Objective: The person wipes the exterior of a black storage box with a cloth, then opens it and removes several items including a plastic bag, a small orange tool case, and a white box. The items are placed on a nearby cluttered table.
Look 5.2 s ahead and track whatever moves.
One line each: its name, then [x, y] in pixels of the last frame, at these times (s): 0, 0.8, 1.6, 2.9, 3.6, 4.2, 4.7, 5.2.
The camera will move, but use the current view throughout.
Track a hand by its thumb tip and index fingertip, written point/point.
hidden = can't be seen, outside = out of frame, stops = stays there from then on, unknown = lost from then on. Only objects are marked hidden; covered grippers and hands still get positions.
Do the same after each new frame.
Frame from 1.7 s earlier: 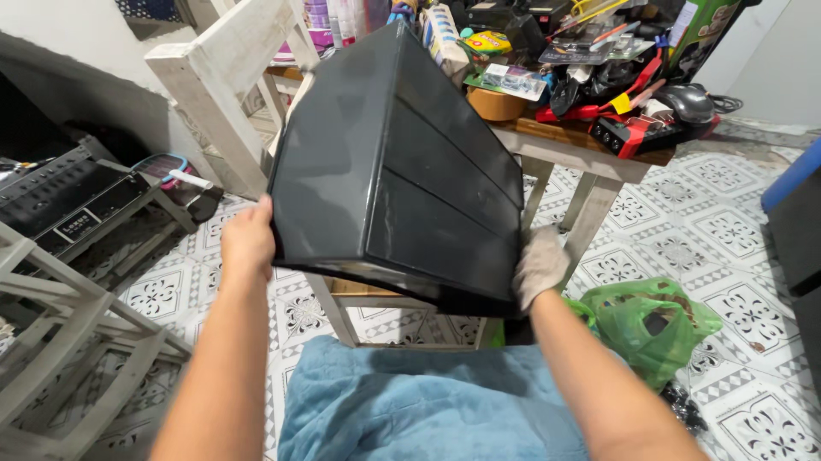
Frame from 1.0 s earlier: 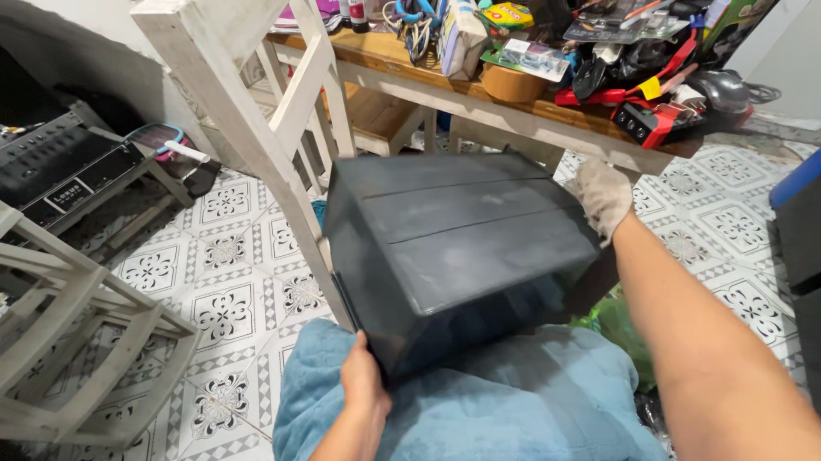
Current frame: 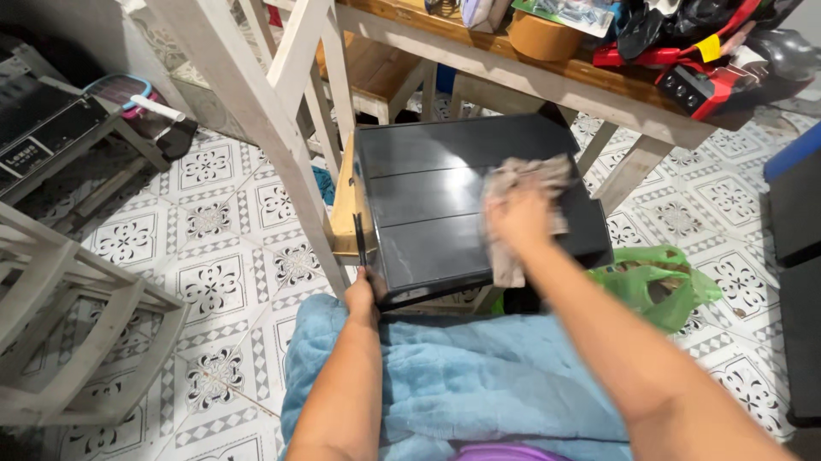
black plastic storage box shell: [472, 207] [449, 195] [442, 183] [436, 197] [440, 191] [449, 185] [448, 175] [448, 175]
beige cleaning cloth: [523, 205] [465, 158] [452, 181] [450, 113] [464, 114] [356, 193] [439, 138] [386, 167]
left hand: [359, 262]/[371, 272] [343, 255]/[351, 259] [342, 256]/[352, 256] [344, 266]/[357, 272] [344, 263]/[357, 267] [343, 266]/[356, 267] [366, 196]/[326, 179] [426, 214]/[363, 172]
right hand: [483, 197]/[510, 174] [437, 173]/[451, 160] [421, 195]/[438, 188] [417, 109]/[436, 95] [444, 111]/[458, 105] [380, 190]/[365, 180] [425, 154]/[432, 129] [400, 183]/[390, 172]

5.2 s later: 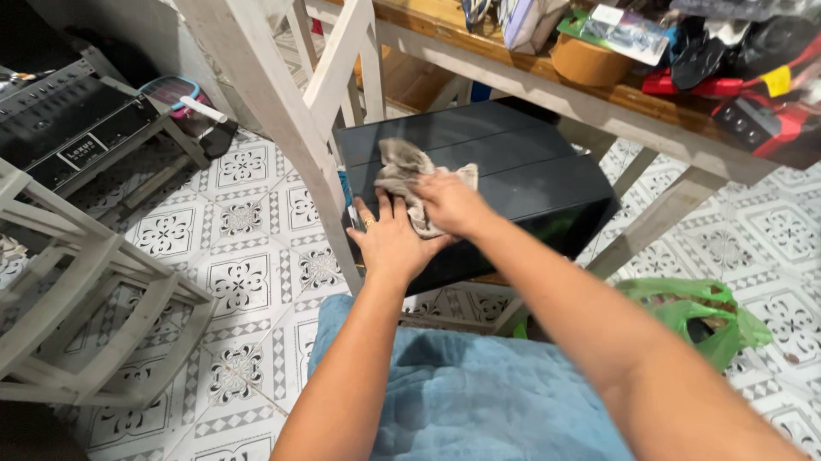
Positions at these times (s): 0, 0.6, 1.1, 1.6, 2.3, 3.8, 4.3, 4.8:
beige cleaning cloth: [417, 182] [437, 195] [520, 169] [508, 158] [434, 204] [375, 161] [439, 201] [583, 202]
left hand: [456, 237]/[394, 189] [456, 247]/[398, 189] [456, 248]/[389, 172] [453, 245]/[382, 176] [443, 214]/[386, 154] [402, 172]/[384, 148] [468, 219]/[463, 203] [460, 200]/[452, 174]
right hand: [430, 199]/[421, 187] [448, 213]/[444, 201] [510, 172]/[526, 158] [505, 164]/[504, 158] [457, 148]/[458, 121] [466, 207]/[473, 181] [488, 196]/[486, 172] [602, 180]/[606, 160]

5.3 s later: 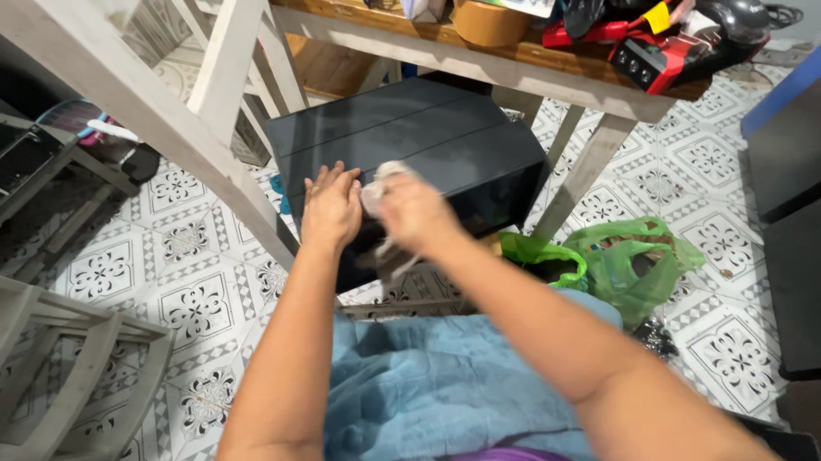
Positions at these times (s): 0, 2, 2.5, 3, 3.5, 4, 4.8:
black plastic storage box shell: [405, 169] [389, 182] [543, 209] [782, 273] [814, 363] [794, 229] [762, 268]
beige cleaning cloth: [389, 211] [536, 260] [783, 425] outside outside outside outside
right hand: [389, 207]/[393, 201] [547, 236]/[554, 240] outside outside outside outside outside

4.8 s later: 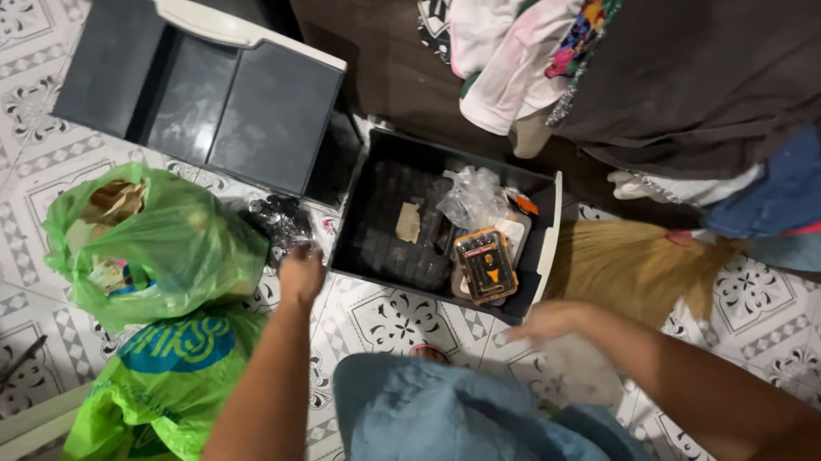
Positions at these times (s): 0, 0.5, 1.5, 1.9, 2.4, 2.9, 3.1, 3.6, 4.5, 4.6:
beige cleaning cloth: [571, 371] [555, 306] [617, 371] [650, 334] [591, 272] outside outside outside outside outside
black drawer with white front: [443, 228] [455, 234] [492, 284] [482, 256] [189, 402] outside outside outside outside outside
left hand: [318, 248]/[307, 244] [358, 272]/[336, 257] [365, 287]/[359, 289] [285, 273]/[265, 284] outside outside outside outside outside outside
right hand: [508, 334]/[541, 340] [534, 269]/[538, 266] [592, 332]/[592, 339] [619, 283]/[611, 285] [509, 246]/[493, 221] outside outside outside outside outside

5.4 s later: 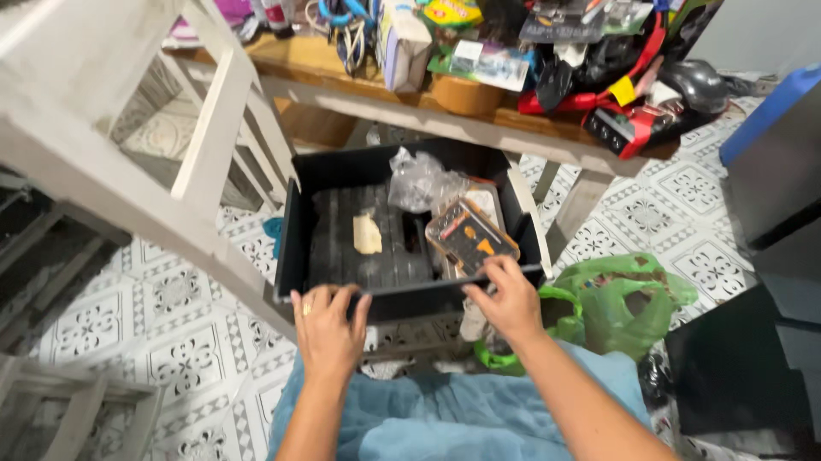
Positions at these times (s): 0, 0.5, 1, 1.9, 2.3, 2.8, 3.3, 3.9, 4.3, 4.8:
beige cleaning cloth: [475, 316] [491, 346] [494, 345] [350, 243] [349, 249] [361, 309] stops
black drawer with white front: [410, 230] [411, 249] [410, 246] stops
clear plastic bag: [422, 182] [422, 182] [422, 182] [422, 182] [401, 133] [375, 160] [385, 222] [409, 283] [415, 256] [393, 265]
left hand: [370, 295]/[357, 285] [371, 314]/[357, 299] [371, 313]/[360, 301] [343, 251]/[333, 228] [347, 248]/[335, 230] [363, 183]/[297, 163] [358, 178]/[364, 191] [389, 279]/[383, 247] [370, 211]/[385, 217] [373, 231]/[375, 218]
right hand: [466, 285]/[482, 269] [469, 296]/[483, 279] [473, 298]/[488, 278] [420, 192]/[437, 149] [426, 117]/[421, 114] [427, 116]/[413, 112] [460, 242]/[453, 250] [456, 242]/[456, 233] [466, 216]/[452, 212] [417, 243]/[417, 230]

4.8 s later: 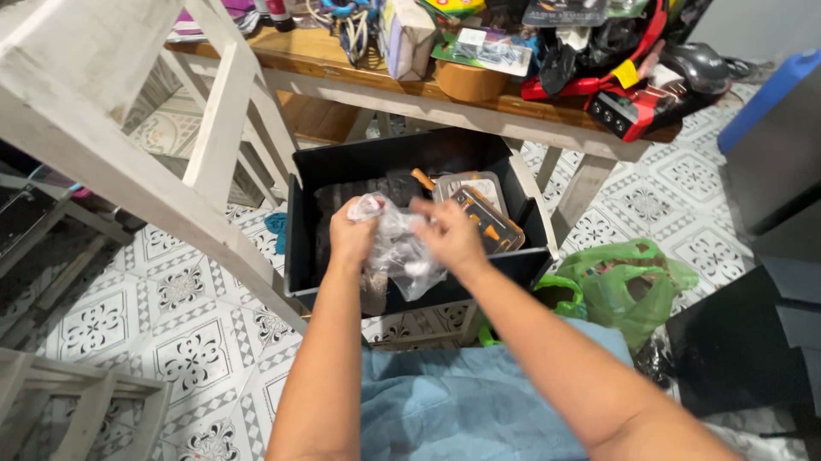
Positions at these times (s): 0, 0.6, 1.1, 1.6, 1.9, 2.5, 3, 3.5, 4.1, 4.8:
clear plastic bag: [400, 246] [393, 215] [375, 215] [467, 226] [465, 224] [479, 225] [487, 257] [469, 257] stops
small orange screwdriver bit case: [488, 220] [471, 203] [513, 192] [787, 295] outside [642, 253] [482, 184] [475, 180] stops
left hand: [378, 214]/[381, 201] [338, 208]/[338, 193] [346, 203]/[344, 195] [462, 221]/[470, 203] [461, 217]/[469, 200] [454, 220]/[456, 198] [451, 207]/[444, 198] [460, 210]/[456, 196] stops
right hand: [423, 226]/[422, 214] [461, 236]/[489, 216] [511, 202]/[522, 195] [796, 295]/[785, 300] outside [656, 247]/[629, 241] [510, 197]/[501, 193] [502, 204]/[497, 183] [500, 211]/[494, 189] [493, 214]/[484, 197]

